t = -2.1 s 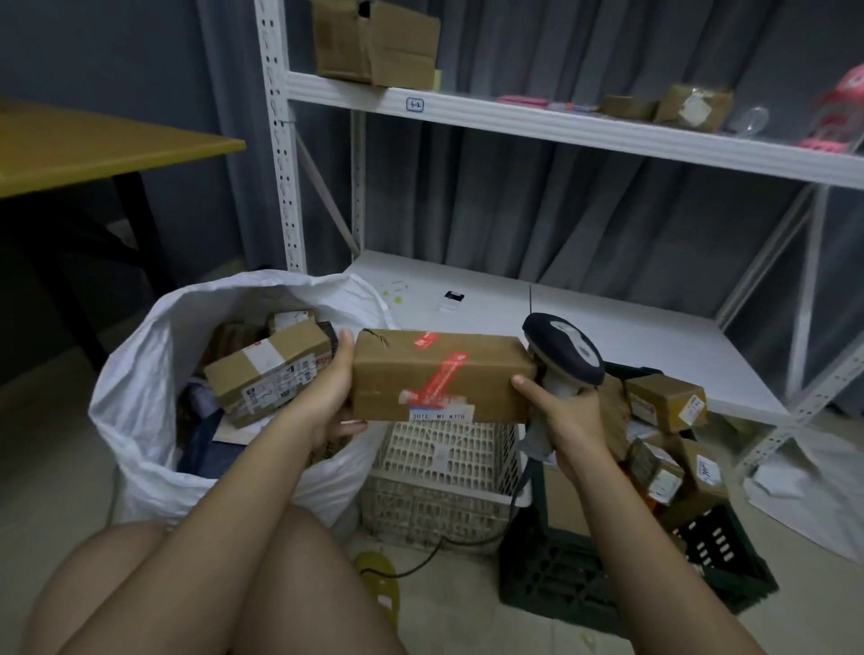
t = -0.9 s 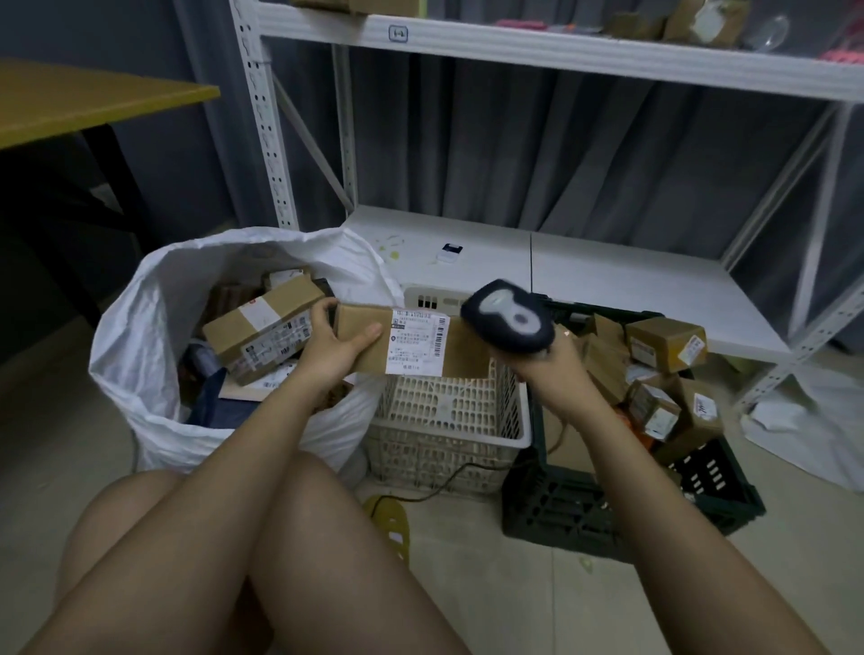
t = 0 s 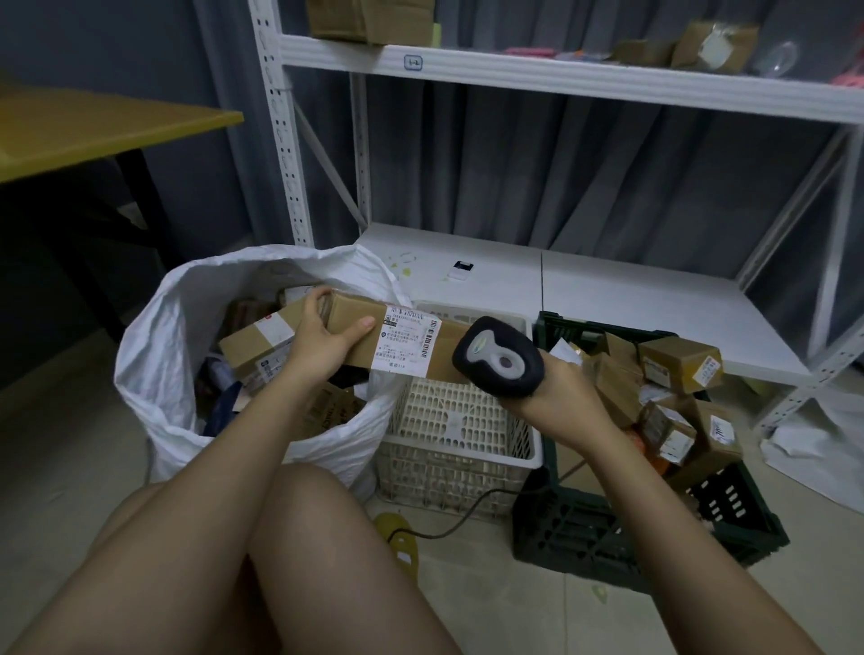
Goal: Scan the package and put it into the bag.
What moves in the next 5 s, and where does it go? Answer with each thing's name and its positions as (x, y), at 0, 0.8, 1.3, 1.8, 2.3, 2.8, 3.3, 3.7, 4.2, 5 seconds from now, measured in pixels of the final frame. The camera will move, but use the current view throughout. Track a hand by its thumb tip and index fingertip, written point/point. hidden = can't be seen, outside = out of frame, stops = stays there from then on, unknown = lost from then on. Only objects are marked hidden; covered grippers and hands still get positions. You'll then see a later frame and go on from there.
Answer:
handheld barcode scanner: (499, 362) (420, 340) (398, 307) (445, 332) (700, 451) (738, 417) (714, 417) (731, 425) (706, 400) (696, 400)
long cardboard box with red tape: (401, 340) (308, 339) (303, 382) stops
small cardboard box marked 1-3: (667, 431) (667, 431) (667, 431) (667, 431) (667, 431) (667, 431) (662, 428) (639, 422) stops
left hand: (370, 317)/(331, 286) (286, 332)/(230, 299) (262, 385)/(246, 373) (341, 342)/(346, 328) (555, 386)/(559, 376) (610, 411)/(615, 405) (585, 410)/(599, 407) (595, 414)/(604, 412) (580, 415)/(590, 415) (623, 407)/(613, 399)
right hand: (498, 390)/(502, 369) (392, 355)/(421, 349) (382, 334)/(386, 331) (424, 345)/(434, 339) (665, 453)/(685, 452) (693, 418)/(725, 421) (682, 423)/(718, 428) (688, 421)/(724, 431) (682, 392)/(696, 403) (677, 403)/(688, 404)

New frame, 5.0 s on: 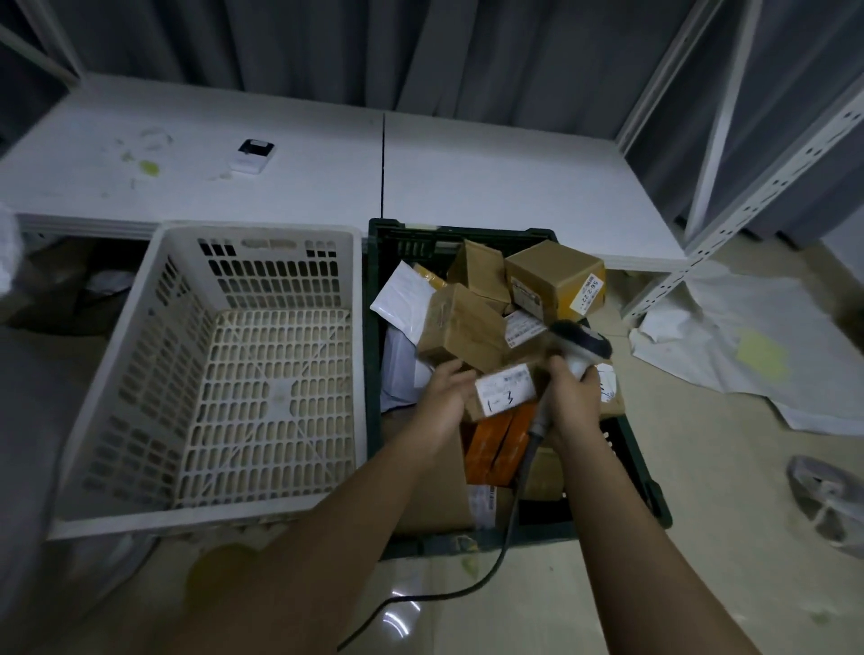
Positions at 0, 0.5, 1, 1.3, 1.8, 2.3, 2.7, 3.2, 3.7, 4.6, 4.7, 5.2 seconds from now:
handheld barcode scanner: (575, 354) (536, 378) (392, 384) (228, 423) outside hidden hidden outside (33, 380) (355, 477) (332, 481) (287, 491)
small cardboard box marked 1-3: (505, 388) (429, 389) (241, 348) (139, 381) outside outside outside outside outside stops
cardboard box marked 4-3: (439, 486) (439, 486) (439, 486) (439, 486) (439, 486) (439, 486) (439, 486) (439, 486) (439, 486) (418, 482) (418, 477) (451, 442)
left hand: (476, 388)/(465, 367) (383, 402)/(386, 384) outside outside outside unknown
right hand: (551, 362)/(564, 357) (494, 393)/(513, 371) (306, 430)/(354, 380) (130, 501)/(194, 434) outside unknown

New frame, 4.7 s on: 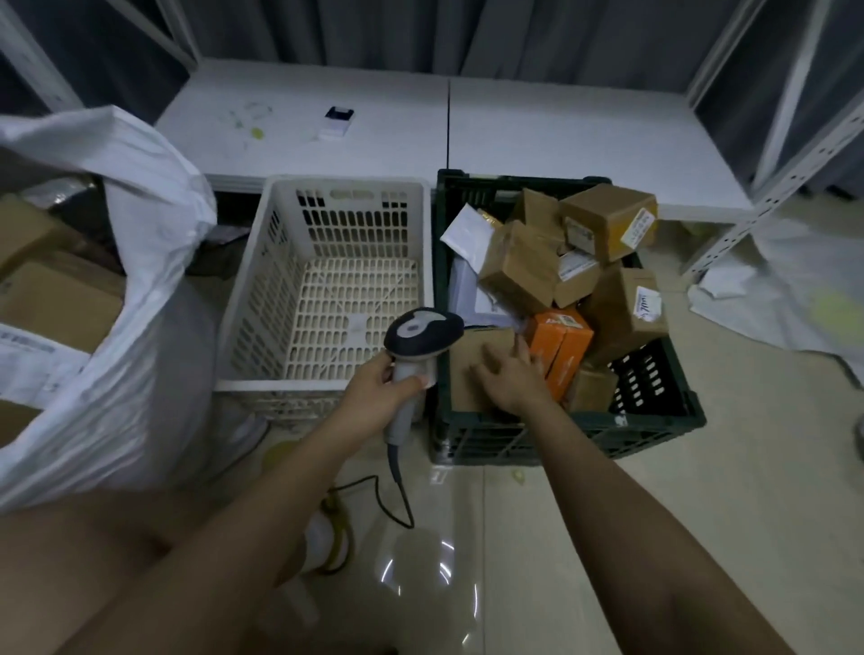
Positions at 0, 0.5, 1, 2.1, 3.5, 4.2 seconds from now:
handheld barcode scanner: (419, 346) (386, 351) (361, 363) (342, 363) (382, 358) (379, 332)
cardboard box marked 4-3: (479, 370) (508, 346) (463, 371) (458, 357) (452, 392) (453, 380)
left hand: (425, 372)/(417, 352) (396, 375)/(391, 356) (376, 388)/(365, 374) (357, 388)/(350, 376) (389, 378)/(388, 372) (387, 355)/(386, 349)
right hand: (474, 360)/(487, 341) (474, 362)/(529, 327) (444, 392)/(488, 355) (459, 329)/(470, 304) (493, 350)/(507, 356) (483, 363)/(496, 328)

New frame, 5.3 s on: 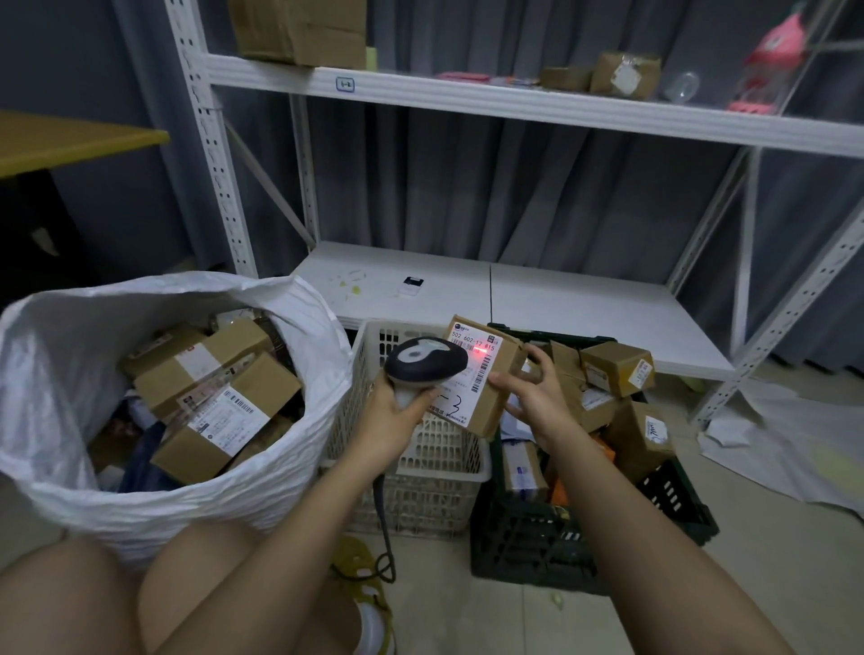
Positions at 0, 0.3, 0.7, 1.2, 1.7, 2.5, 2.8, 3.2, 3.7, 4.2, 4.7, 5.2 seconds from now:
handheld barcode scanner: (421, 370) (412, 364) (246, 281) outside (5, 323) (26, 333) (23, 344) (163, 325) (470, 355) (502, 383) (463, 389) (472, 397)
cardboard box marked 4-3: (475, 375) (474, 366) (364, 293) (180, 377) (189, 337) (206, 383) (203, 411) (130, 460) stops
cardboard box marked 2490: (570, 385) (570, 385) (570, 385) (570, 385) (570, 385) (570, 385) (570, 385) (570, 385) (570, 385) (557, 383) (553, 378) (547, 385)
left hand: (438, 386)/(413, 356) (428, 379)/(403, 351) (271, 291)/(244, 286) (24, 310)/outside (37, 333)/outside (58, 342)/(25, 333) (56, 350)/(28, 338) (187, 337)/(162, 322) (485, 369)/(468, 352) (512, 393)/(494, 378) (473, 397)/(461, 384) (485, 406)/(470, 389)
right hand: (490, 380)/(521, 345) (487, 370)/(520, 335) (378, 299)/(425, 262) (161, 357)/(196, 317) (183, 332)/(218, 295) (187, 389)/(197, 328) (206, 377)/(230, 337) (291, 366)/(294, 356) (546, 427)/(547, 425) (552, 413)/(554, 406) (527, 402)/(547, 384) (564, 405)/(585, 394)

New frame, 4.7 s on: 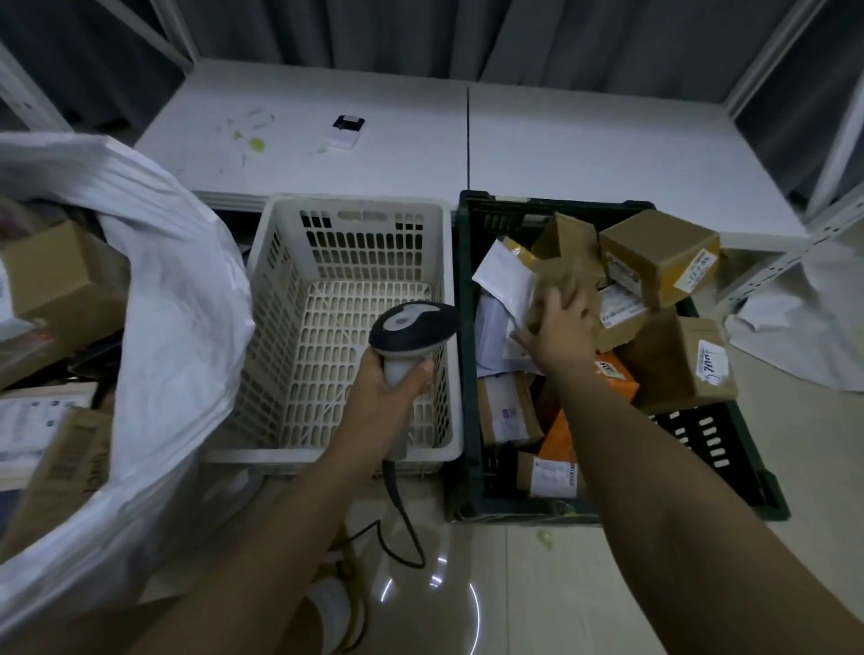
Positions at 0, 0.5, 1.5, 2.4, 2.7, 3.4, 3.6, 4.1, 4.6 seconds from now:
handheld barcode scanner: (409, 342) (419, 370) (405, 428) (387, 429) (167, 410) hidden outside (341, 386) (439, 404)
cardboard box marked 2490: (563, 292) (551, 323) (481, 402) (471, 397) (364, 346) outside stops
left hand: (426, 358)/(406, 329) (442, 389)/(416, 352) (426, 469)/(390, 399) (405, 480)/(370, 397) (211, 458)/(151, 365) outside outside (371, 429)/(333, 362) (453, 430)/(432, 390)
right hand: (519, 326)/(551, 295) (583, 357)/(622, 335) (529, 395)/(536, 373) (513, 389)/(526, 360) (412, 347)/(439, 295) outside outside (536, 436)/(531, 429) (574, 407)/(596, 369)

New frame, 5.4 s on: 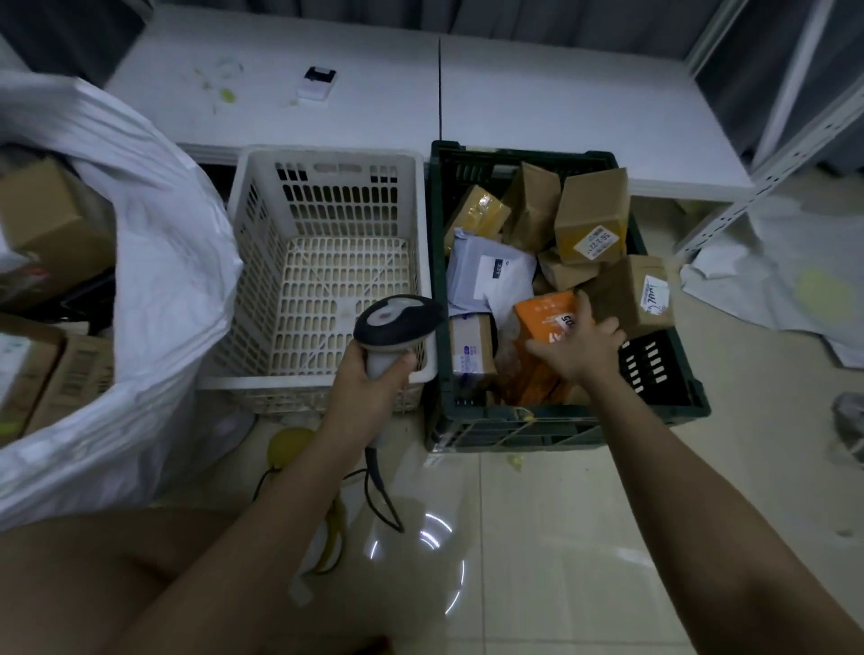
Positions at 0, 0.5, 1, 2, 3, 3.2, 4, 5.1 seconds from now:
handheld barcode scanner: (396, 334) (340, 355) (327, 363) (311, 366) (311, 367) (328, 357) (339, 326) (328, 318)
orange box: (545, 344) (491, 356) (480, 339) (459, 357) (431, 368) (428, 365) (436, 353) (461, 277)
left hand: (410, 351)/(389, 321) (367, 373)/(329, 334) (352, 387)/(321, 350) (338, 385)/(307, 351) (337, 384)/(301, 349) (351, 374)/(323, 347) (366, 343)/(352, 325) (360, 362)/(317, 281)
right hand: (527, 342)/(583, 290) (480, 428)/(571, 341) (503, 378)/(553, 349) (501, 361)/(507, 326) (457, 342)/(474, 347) (448, 339)/(449, 293) (460, 321)/(449, 332) (484, 269)/(552, 217)

